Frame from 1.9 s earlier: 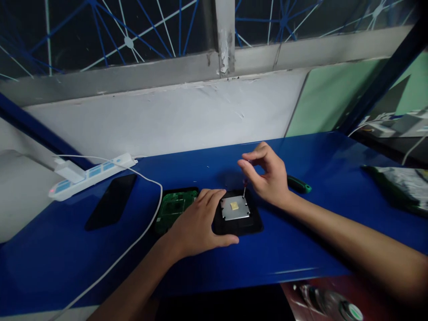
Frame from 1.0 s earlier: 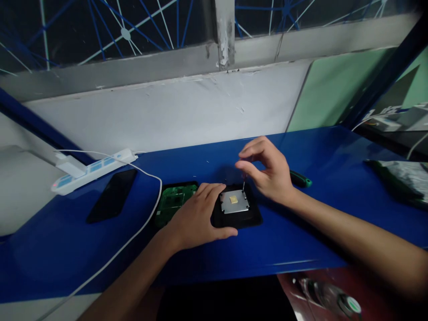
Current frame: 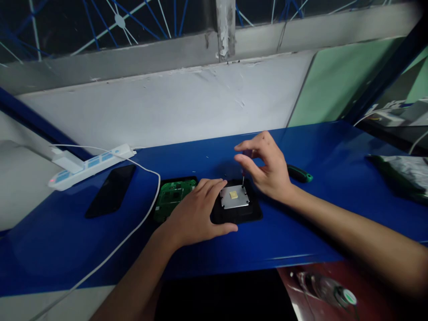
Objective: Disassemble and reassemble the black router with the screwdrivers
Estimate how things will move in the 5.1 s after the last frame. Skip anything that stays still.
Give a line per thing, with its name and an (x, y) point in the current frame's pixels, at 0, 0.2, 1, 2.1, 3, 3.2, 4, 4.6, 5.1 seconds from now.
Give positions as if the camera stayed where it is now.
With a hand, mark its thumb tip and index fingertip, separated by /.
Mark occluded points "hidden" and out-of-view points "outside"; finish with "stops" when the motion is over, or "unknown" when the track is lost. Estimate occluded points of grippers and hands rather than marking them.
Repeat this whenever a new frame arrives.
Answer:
right hand: (237, 159)/(236, 151) (246, 154)/(238, 144) (248, 157)/(238, 151) (236, 164)/(236, 152) (239, 158)/(239, 149) (247, 152)/(241, 142) (248, 152)/(240, 146) (247, 153)/(238, 141) (249, 152)/(239, 139)

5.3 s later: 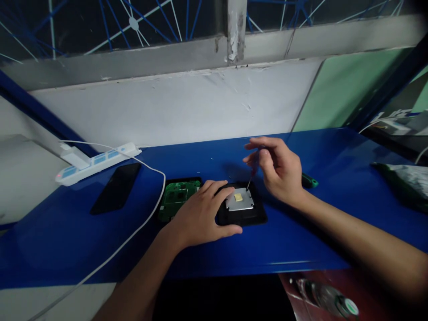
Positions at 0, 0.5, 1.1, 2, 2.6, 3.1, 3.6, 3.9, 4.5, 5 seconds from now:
small screwdriver with clear purple and red handle: (254, 168) (250, 160) (246, 162) (257, 180) (257, 183) (258, 184) (258, 185) (260, 185) (255, 186) (255, 188)
left hand: (240, 231)/(235, 191) (242, 235)/(235, 192) (245, 209)/(235, 181) (239, 237)/(228, 190) (235, 238)/(229, 189) (235, 238)/(229, 188) (235, 239)/(229, 188) (234, 239)/(230, 190) (233, 238)/(236, 199) (235, 237)/(235, 200)
right hand: (262, 151)/(251, 143) (261, 147)/(256, 137) (257, 150)/(253, 143) (248, 164)/(252, 156) (248, 166)/(250, 159) (248, 168)/(250, 159) (252, 171)/(250, 163) (263, 173)/(258, 169) (252, 179)/(255, 165) (252, 177)/(255, 167)

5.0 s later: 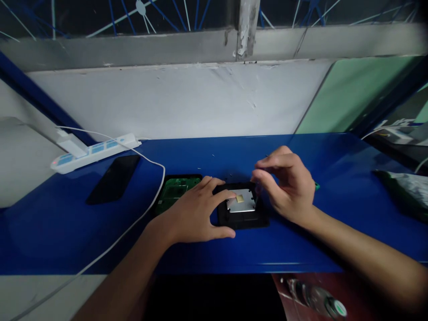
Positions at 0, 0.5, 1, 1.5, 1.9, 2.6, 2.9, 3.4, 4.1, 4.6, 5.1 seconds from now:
right hand: (256, 176)/(260, 166) (260, 179)/(258, 170) (256, 176)/(258, 172) (262, 182)/(257, 175) (277, 172)/(259, 169) (263, 174)/(257, 161) (260, 179)/(256, 174) (268, 174)/(258, 171) (264, 177)/(256, 166) (259, 174)/(253, 162) (250, 180)/(256, 172)

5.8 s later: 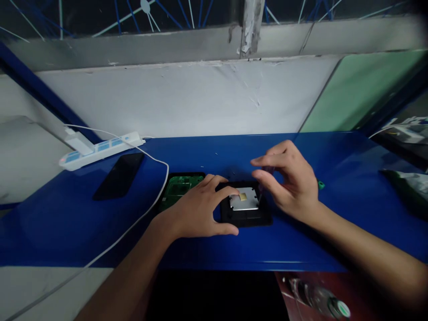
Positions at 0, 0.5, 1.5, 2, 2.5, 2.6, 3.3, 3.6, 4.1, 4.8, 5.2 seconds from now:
small screwdriver with clear purple and red handle: (264, 185) (266, 179) (252, 163) (252, 163) (263, 160) (267, 164) (252, 176) (248, 177) (243, 178) (241, 178) (238, 180)
left hand: (237, 233)/(240, 195) (237, 234)/(239, 195) (241, 206)/(237, 180) (241, 207)/(237, 180) (239, 201)/(233, 183) (240, 202)/(231, 186) (245, 242)/(237, 189) (246, 243)/(239, 189) (247, 240)/(241, 189) stops
right hand: (256, 174)/(253, 163) (280, 159)/(264, 146) (268, 154)/(265, 148) (269, 152)/(266, 147) (278, 150)/(281, 137) (277, 152)/(280, 138) (251, 174)/(257, 147) (246, 177)/(250, 152) (244, 180)/(242, 156) (234, 185)/(240, 168) (237, 182)/(229, 167)

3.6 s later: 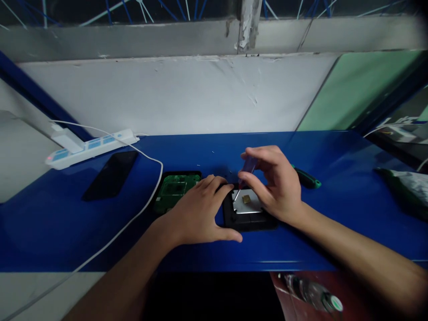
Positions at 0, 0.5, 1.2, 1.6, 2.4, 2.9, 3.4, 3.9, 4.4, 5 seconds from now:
small screwdriver with clear purple and red handle: (244, 177) (239, 178) (237, 178) (234, 180) (237, 181) stops
right hand: (243, 177)/(247, 151) (240, 180)/(238, 155) (230, 185)/(236, 167) (233, 182)/(225, 166) (237, 186)/(231, 174) (242, 180)/(239, 163) (240, 180)/(238, 168) (237, 187)/(238, 168) (240, 186)/(239, 169) (239, 185)/(236, 166)

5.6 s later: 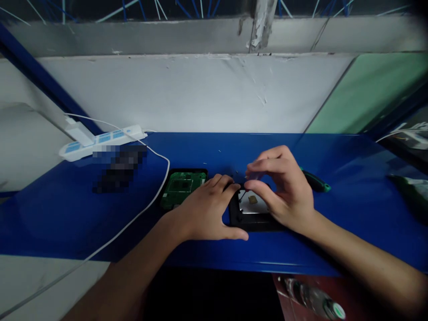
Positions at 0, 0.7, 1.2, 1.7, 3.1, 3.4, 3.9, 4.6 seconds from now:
small screwdriver with clear purple and red handle: (250, 182) (252, 179) (251, 180) (253, 177) (264, 157) (281, 160) hidden hidden
left hand: (248, 239)/(246, 188) (247, 240)/(244, 188) (247, 240)/(243, 190) (247, 241)/(243, 190) (260, 201)/(248, 178) (254, 196)/(244, 177) (241, 184)/(240, 176) (238, 194)/(238, 185)
right hand: (249, 185)/(249, 169) (247, 182)/(250, 165) (254, 178)/(250, 160) (260, 174)/(257, 148) (277, 146)/(279, 134) (280, 141)/(283, 124) (260, 169)/(257, 164) (260, 228)/(255, 192)

